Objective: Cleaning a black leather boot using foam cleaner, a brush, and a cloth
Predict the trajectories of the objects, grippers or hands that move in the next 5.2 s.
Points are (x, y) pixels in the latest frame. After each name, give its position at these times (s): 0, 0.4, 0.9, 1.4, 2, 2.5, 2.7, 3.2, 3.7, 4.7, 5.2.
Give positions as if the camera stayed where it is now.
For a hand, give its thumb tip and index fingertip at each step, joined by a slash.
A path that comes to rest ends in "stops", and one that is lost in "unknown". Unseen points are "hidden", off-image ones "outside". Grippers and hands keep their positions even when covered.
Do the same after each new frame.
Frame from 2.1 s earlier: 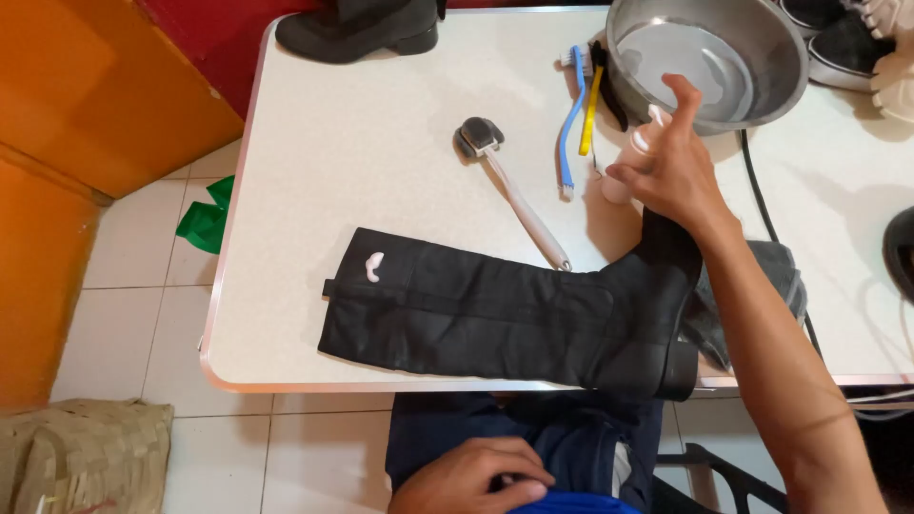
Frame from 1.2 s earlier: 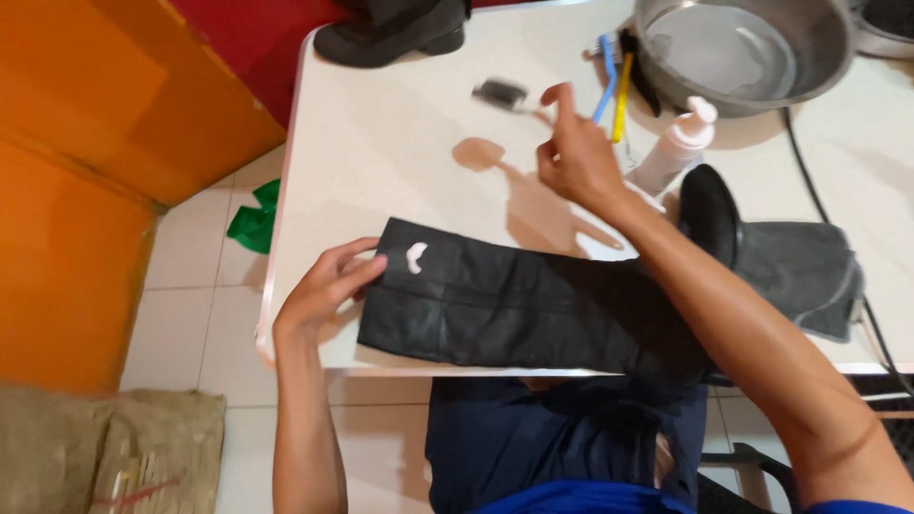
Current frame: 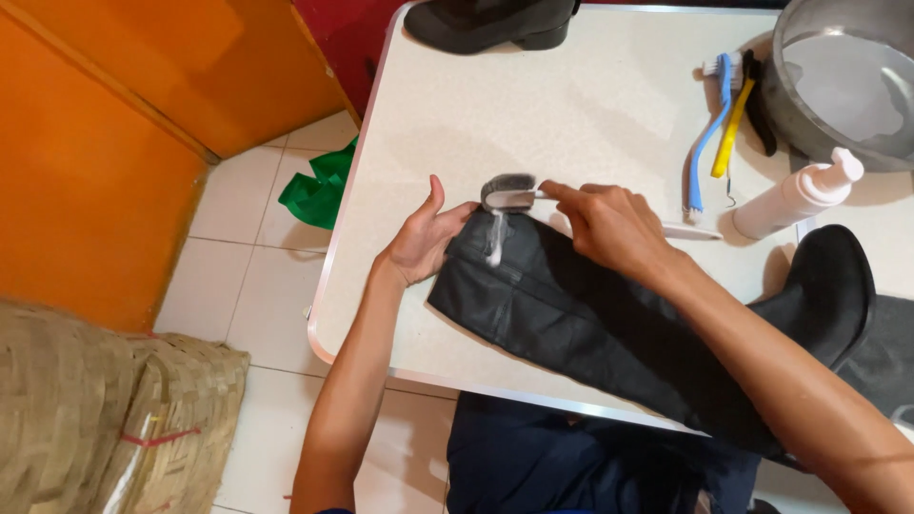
long white-handled brush with grey bristles: (593, 211) (596, 218) (587, 203) (630, 167) (612, 181) (602, 179) (592, 202) (644, 172) (654, 166) (619, 181) (650, 173)
left hand: (429, 174)/(499, 211) (461, 149)/(514, 200) (436, 150)/(520, 192) (437, 151)/(528, 192) (435, 154)/(520, 196) (433, 155)/(516, 197) (433, 155)/(511, 201) (443, 156)/(517, 195) (433, 164)/(502, 194) (455, 169)/(519, 206) (456, 184)/(510, 213)
right hand: (563, 205)/(540, 188) (568, 221)/(537, 211) (571, 209)/(532, 206) (601, 176)/(562, 163) (583, 180)/(547, 175) (586, 184)/(550, 184) (575, 206)/(538, 209) (611, 179)/(578, 184) (626, 175)/(597, 186) (557, 223)/(559, 197) (564, 210)/(594, 196)

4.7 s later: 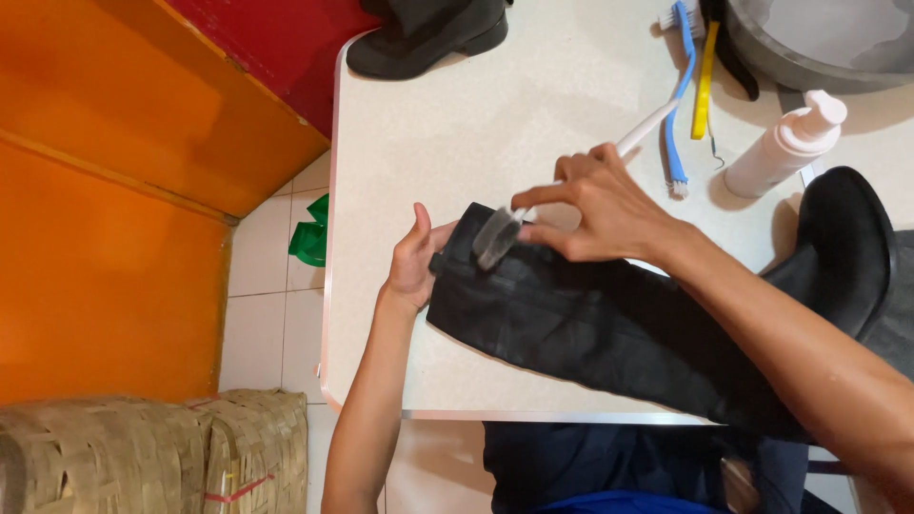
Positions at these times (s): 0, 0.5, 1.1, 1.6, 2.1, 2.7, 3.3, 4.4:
long white-handled brush with grey bristles: (574, 183) (605, 166) (620, 156) (607, 161) (585, 183) (578, 186) (581, 190) hidden
left hand: (415, 206)/(490, 223) (426, 216)/(488, 229) (429, 207)/(497, 222) (423, 209)/(493, 225) (420, 205)/(491, 216) (417, 209)/(489, 213) (415, 207)/(486, 213) (427, 219)/(494, 250)
right hand: (522, 239)/(520, 212) (525, 225)/(557, 200) (526, 211)/(565, 188) (519, 226)/(564, 205) (504, 258)/(541, 224) (514, 250)/(547, 230) (511, 236)/(553, 227) unknown

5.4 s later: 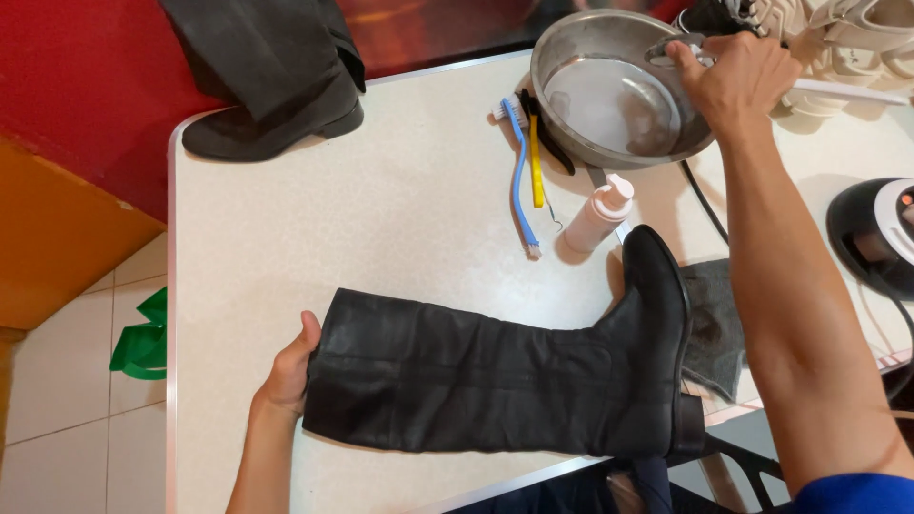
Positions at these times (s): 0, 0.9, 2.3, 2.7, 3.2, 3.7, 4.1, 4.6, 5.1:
long white-handled brush with grey bristles: (778, 80) (459, 254) (485, 256) (456, 274) (436, 284) (456, 270) (484, 243) (467, 275) (494, 246)
left hand: (307, 313)/(367, 336) (292, 304)/(366, 312) (296, 310)/(366, 316) (288, 310)/(379, 311) (290, 307)/(372, 309) (292, 303)/(379, 306) (296, 308)/(360, 315) (287, 320)/(353, 325) (293, 314)/(363, 317)
right hand: (666, 41)/(708, 41) (388, 308)/(393, 280) (412, 321)/(417, 290) (388, 331)/(388, 301) (376, 322)/(375, 296) (393, 328)/(390, 295) (416, 318)/(421, 290) (404, 344)/(405, 313) (414, 324)/(419, 293)

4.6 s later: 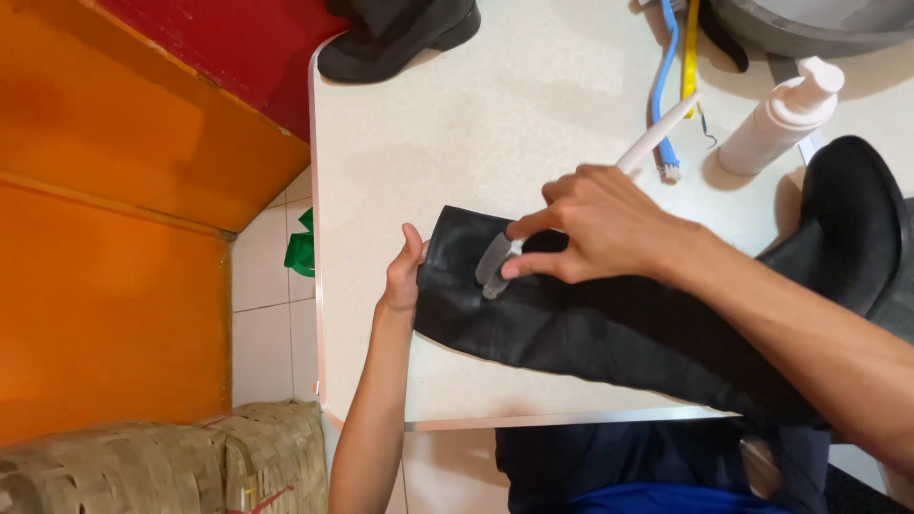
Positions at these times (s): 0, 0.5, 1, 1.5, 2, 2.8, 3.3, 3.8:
long white-handled brush with grey bristles: (586, 197) (623, 164) (603, 176) (582, 207) (652, 144) (580, 204) (551, 228) (552, 202)
left hand: (406, 235)/(465, 245) (411, 231)/(475, 239) (408, 236)/(474, 246) (404, 236)/(459, 243) (411, 225)/(466, 256) (404, 227)/(479, 237) (396, 215)/(466, 241) (392, 213)/(468, 235)
right hand: (510, 266)/(514, 235) (522, 247)/(530, 215) (519, 264)/(527, 233) (511, 271)/(513, 242) (534, 220)/(550, 185) (488, 251)/(498, 226) (475, 271)/(474, 238) (473, 270)/(468, 230)

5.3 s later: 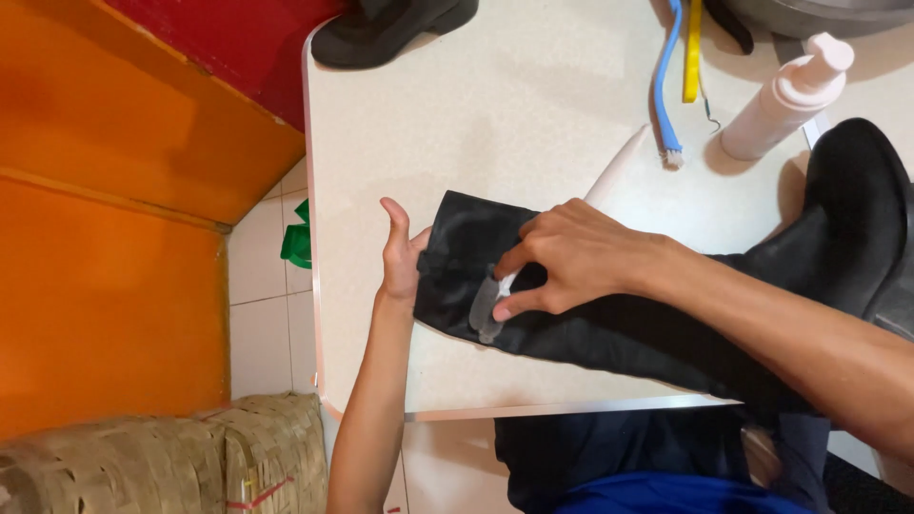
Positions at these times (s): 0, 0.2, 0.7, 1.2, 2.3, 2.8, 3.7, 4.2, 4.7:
long white-handled brush with grey bristles: (560, 236) (624, 163) (567, 207) (586, 169) (582, 190) (605, 165) (647, 144) (625, 148) (581, 181)
left hand: (381, 206)/(467, 222) (387, 203)/(472, 221) (391, 204)/(470, 221) (397, 196)/(477, 218) (386, 197)/(470, 220) (391, 198)/(471, 220) (388, 199)/(471, 215) (389, 199)/(471, 218) (405, 194)/(473, 213)
right hand: (498, 301)/(501, 270) (519, 255)/(532, 221) (489, 275)/(490, 233) (491, 258)/(495, 213) (519, 270)/(521, 235) (508, 243)/(523, 211) (524, 194)/(537, 170) (512, 197)/(523, 163) (492, 264)/(491, 225)

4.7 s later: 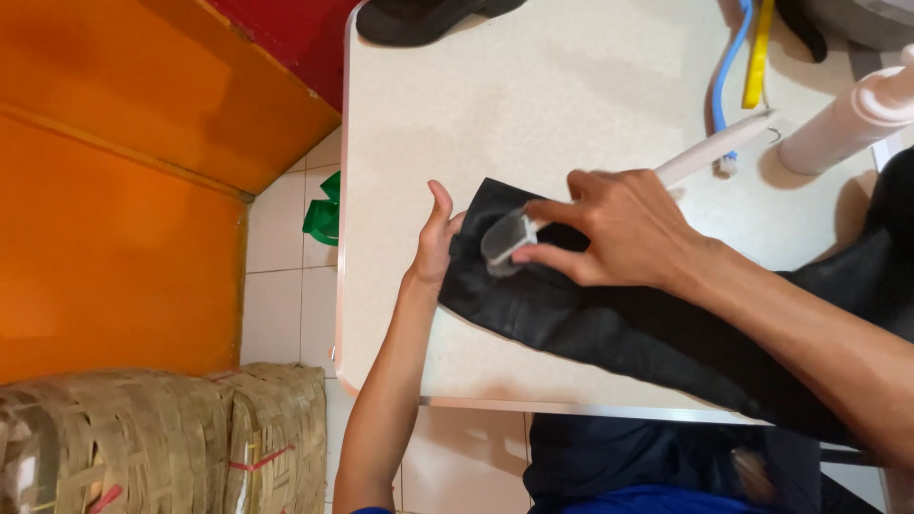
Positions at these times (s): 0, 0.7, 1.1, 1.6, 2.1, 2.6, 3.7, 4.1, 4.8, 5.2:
long white-handled brush with grey bristles: (623, 187) (619, 203) (589, 215) (609, 202) (627, 191) (664, 177) (585, 218) (599, 196) (613, 218) (669, 181)
right hand: (521, 265)/(522, 224) (511, 277)/(526, 233) (503, 286)/(511, 242) (510, 275)/(521, 227) (526, 262)/(542, 218) (541, 264)/(563, 220) (499, 286)/(515, 244) (508, 268)/(528, 226) (523, 274)/(551, 251) (544, 239)/(591, 231)

